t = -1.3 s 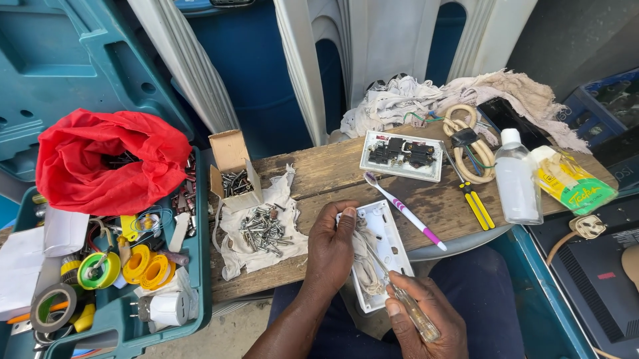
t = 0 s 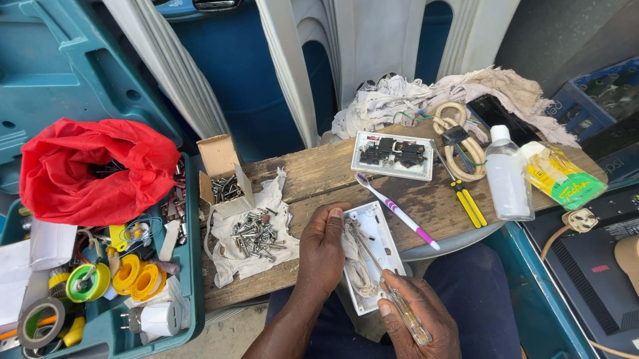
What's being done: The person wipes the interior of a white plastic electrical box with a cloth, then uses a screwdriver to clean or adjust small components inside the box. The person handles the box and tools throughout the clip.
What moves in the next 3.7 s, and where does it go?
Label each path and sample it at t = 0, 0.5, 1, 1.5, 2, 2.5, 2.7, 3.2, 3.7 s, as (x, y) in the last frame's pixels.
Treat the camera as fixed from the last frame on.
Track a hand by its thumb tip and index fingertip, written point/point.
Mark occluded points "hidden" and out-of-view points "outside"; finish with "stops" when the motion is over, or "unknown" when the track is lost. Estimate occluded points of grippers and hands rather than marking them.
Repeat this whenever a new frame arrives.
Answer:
clear-handled screwdriver: (393, 293) (395, 294) (394, 295) (395, 292) (395, 292) (416, 282) (404, 278) (355, 287) (359, 292)
left hand: (336, 211)/(351, 206) (338, 213)/(352, 206) (339, 213)/(351, 206) (357, 219)/(353, 210) (354, 223)/(354, 210) (350, 224)/(353, 212) stops
right hand: (382, 303)/(384, 274) (384, 303)/(387, 274) (383, 302)/(386, 274) (384, 300)/(386, 273) (386, 300)/(387, 274) (409, 298)/(412, 269) (391, 316)/(372, 301) outside/(344, 326) (338, 351)/(344, 316)

